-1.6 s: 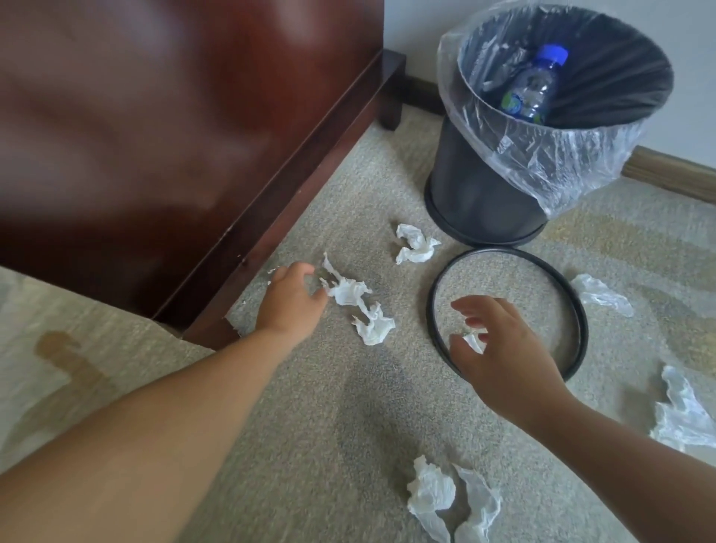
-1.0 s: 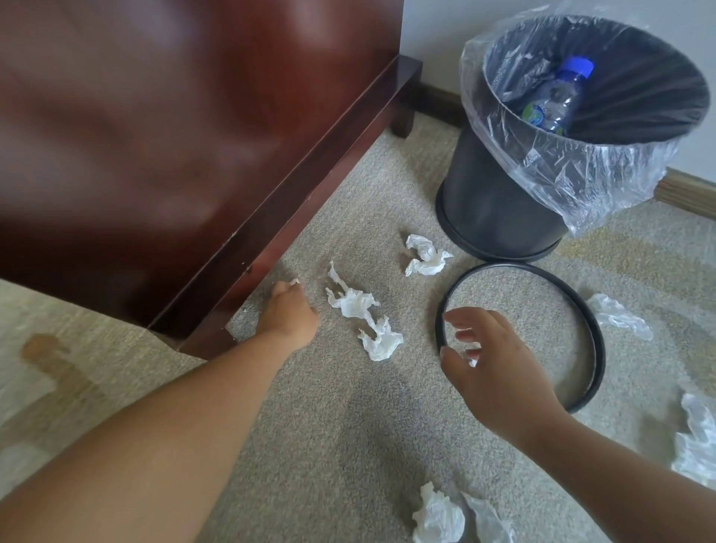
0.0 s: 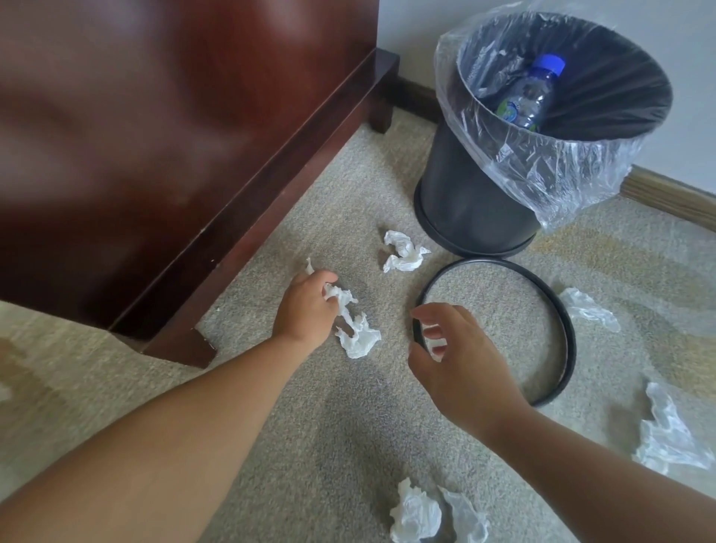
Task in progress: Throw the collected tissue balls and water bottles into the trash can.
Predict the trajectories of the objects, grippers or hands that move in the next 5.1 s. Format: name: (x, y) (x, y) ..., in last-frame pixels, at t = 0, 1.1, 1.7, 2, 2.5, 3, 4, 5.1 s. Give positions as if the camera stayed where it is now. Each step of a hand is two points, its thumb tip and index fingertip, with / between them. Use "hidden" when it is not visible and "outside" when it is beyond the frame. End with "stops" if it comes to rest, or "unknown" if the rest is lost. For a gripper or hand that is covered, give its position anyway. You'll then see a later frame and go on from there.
crumpled tissue with thin tail: (337, 296) (322, 284) hidden hidden hidden hidden hidden hidden
crumpled white tissue ball: (359, 339) (359, 339) (371, 341) (366, 357) (395, 384) (398, 397) (397, 397) (391, 396)
long twisted white tissue: (467, 517) (467, 517) (467, 517) (467, 517) (467, 517) (467, 517) (442, 520) hidden
left hand: (332, 294)/(335, 273) (319, 292)/(325, 261) (363, 356)/(378, 314) (354, 359)/(357, 351) (405, 381)/(392, 389) (411, 388)/(393, 405) stops
right hand: (408, 342)/(411, 306) (433, 369)/(433, 331) (467, 385)/(464, 349) (475, 397)/(473, 361) (476, 475)/(473, 432) outside/(459, 492) (444, 528)/(433, 521) (424, 505)/(421, 489)

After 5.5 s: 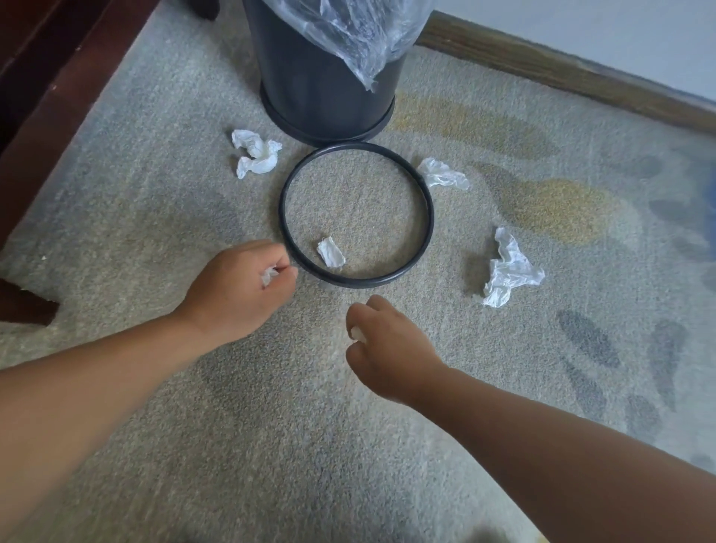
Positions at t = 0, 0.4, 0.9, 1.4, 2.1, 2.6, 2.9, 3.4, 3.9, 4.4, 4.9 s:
crumpled white tissue ball: (270, 275) (333, 243) (415, 235) (397, 247) (393, 155) (378, 26) (318, 84) (312, 133) (321, 200) hidden hidden
small folded white tissue: (330, 253) (330, 253) (330, 253) (330, 253) (330, 253) (330, 253) (330, 253) (330, 253) (330, 253) (338, 256) (338, 209)
wadded white tissue: (357, 334) (430, 295) hidden hidden hidden hidden hidden hidden hidden hidden hidden
large crumpled white tissue: (509, 270) (509, 270) (509, 270) (503, 257) (487, 200) (452, 151) (417, 149) (469, 178) (444, 202) (445, 209) (449, 203)
left hand: (291, 267)/(276, 286) (356, 237)/(343, 256) (435, 229)/(424, 245) (414, 242)/(405, 260) (416, 147)/(401, 169) (417, 16)/(390, 52) (347, 78)/(326, 100) (338, 131)/(323, 142) (333, 203)/(337, 205) (335, 252)/(341, 250) (337, 212)/(338, 204)
right hand: (353, 339)/(352, 335) (421, 291)/(420, 283) (496, 276)/(479, 251) (497, 288)/(497, 260) (516, 188)/(507, 188) (465, 143)/(471, 138) (401, 135)/(414, 131) (452, 149)/(462, 167) (429, 186)/(439, 193) (432, 193)/(441, 202) (437, 188)/(442, 195)

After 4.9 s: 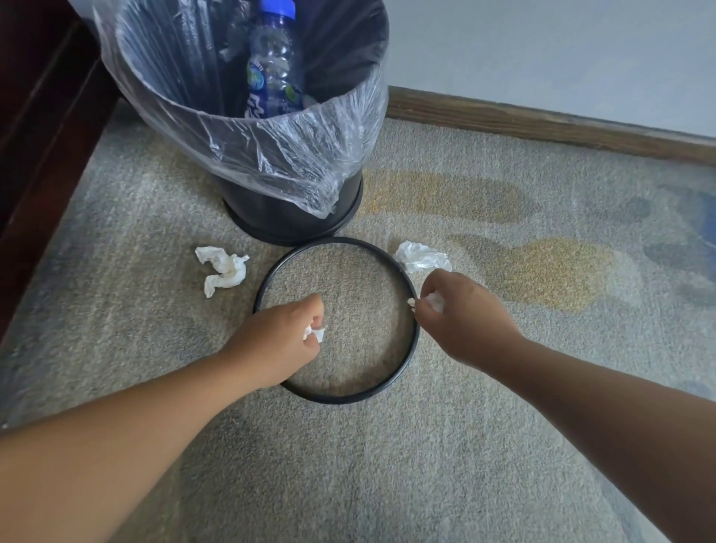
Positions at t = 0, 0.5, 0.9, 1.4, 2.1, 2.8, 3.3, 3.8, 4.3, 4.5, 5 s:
curled white tissue: (223, 270) (223, 270) (223, 270) (223, 270) (223, 270) (223, 270) (223, 270) (234, 268) (241, 277) (237, 267) (351, 267)
small folded white tissue: (314, 333) (283, 273) (245, 159) outside hidden hidden hidden hidden hidden hidden hidden
large crumpled white tissue: (433, 301) (410, 250) (372, 89) outside hidden hidden hidden hidden hidden hidden hidden
left hand: (314, 332)/(314, 327) (317, 258)/(284, 290) (276, 55)/(216, 127) outside (87, 30)/outside (170, 229)/(187, 209) (201, 284)/(204, 261) (232, 278)/(228, 250) (227, 281)/(230, 265) (225, 270)/(233, 262) (375, 264)/(355, 281)
right hand: (417, 298)/(424, 303) (386, 242)/(399, 259) (334, 74)/(358, 113) outside (328, 74)/(336, 5) (352, 222)/(352, 167) (319, 287)/(318, 240) (284, 292)/(282, 254) (294, 290)/(292, 255) (310, 289)/(308, 254) (390, 276)/(388, 243)

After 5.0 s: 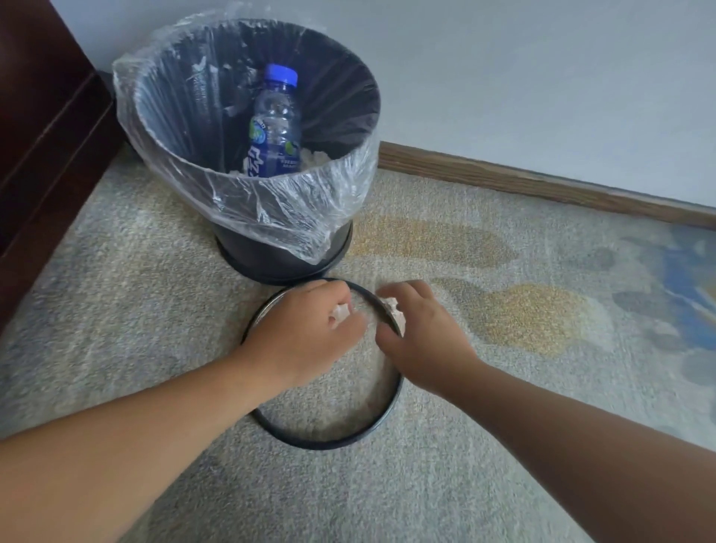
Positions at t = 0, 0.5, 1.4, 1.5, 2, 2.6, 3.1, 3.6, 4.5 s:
curled white tissue: (340, 312) (354, 307) (328, 322) (328, 318) (250, 158) (215, 59) hidden hidden hidden
flat crumpled white tissue: (394, 312) (404, 299) (415, 305) (412, 292) (360, 143) (277, 44) hidden hidden hidden
left hand: (363, 310)/(344, 326) (362, 306)/(375, 310) (329, 321)/(350, 335) (326, 318)/(348, 335) (238, 177)/(271, 165) (201, 64)/(217, 12) (196, 117)/(217, 80) (256, 328)/(277, 312) (268, 374)/(252, 320)
right hand: (377, 319)/(376, 287) (404, 310)/(403, 276) (419, 295)/(419, 302) (416, 284)/(408, 287) (358, 144)/(343, 161) (269, 48)/(263, 31) (329, 102)/(336, 87) (375, 274)/(377, 251) (376, 371)/(397, 322)

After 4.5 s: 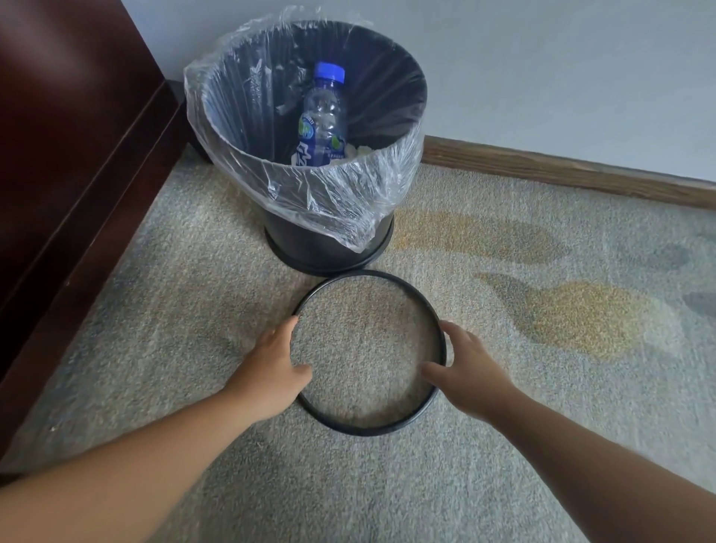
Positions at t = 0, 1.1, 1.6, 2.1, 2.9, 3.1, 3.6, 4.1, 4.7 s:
black trash can rim ring: (367, 353) (407, 352) (434, 349) (439, 336) (489, 273) (488, 233) (397, 95) (315, 65) (309, 87)
left hand: (311, 359)/(297, 307) (345, 343)/(324, 307) (369, 342)/(331, 284) (374, 328)/(335, 270) (411, 280)/(366, 202) (404, 236)/(355, 151) (283, 83)/(259, 9) (221, 43)/(166, 1) (230, 71)/(209, 64)
right hand: (416, 362)/(439, 316) (460, 341)/(489, 306) (496, 338)/(528, 303) (504, 326)/(541, 289) (573, 251)/(613, 220) (588, 210)/(626, 179) (521, 40)/(559, 13) (429, 6)/(438, 25) (390, 29)/(402, 61)

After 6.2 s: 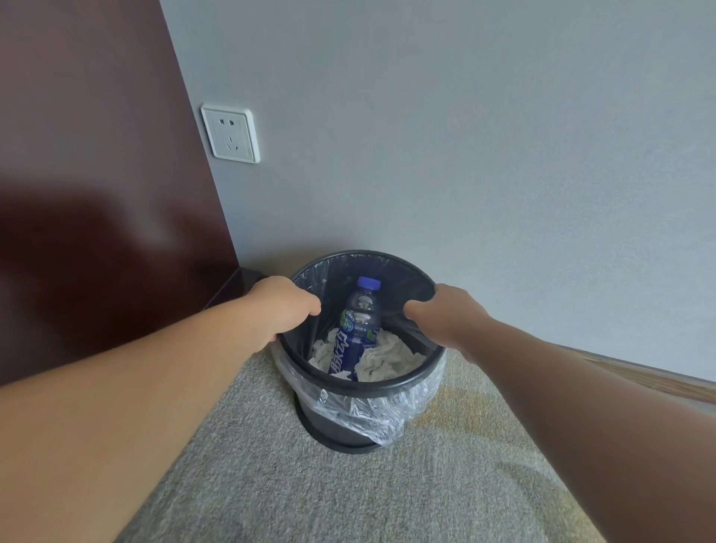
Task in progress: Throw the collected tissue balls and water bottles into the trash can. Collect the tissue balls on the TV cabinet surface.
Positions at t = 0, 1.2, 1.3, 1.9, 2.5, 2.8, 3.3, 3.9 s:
black trash can rim ring: (360, 321) (368, 292) (368, 292) (368, 292) (368, 292) (368, 292) (368, 292) hidden
left hand: (317, 304)/(301, 298) (365, 264)/(344, 218) (382, 199)/(355, 155) unknown
right hand: (411, 307)/(419, 314) (442, 238)/(446, 212) (475, 162)/(475, 141) unknown

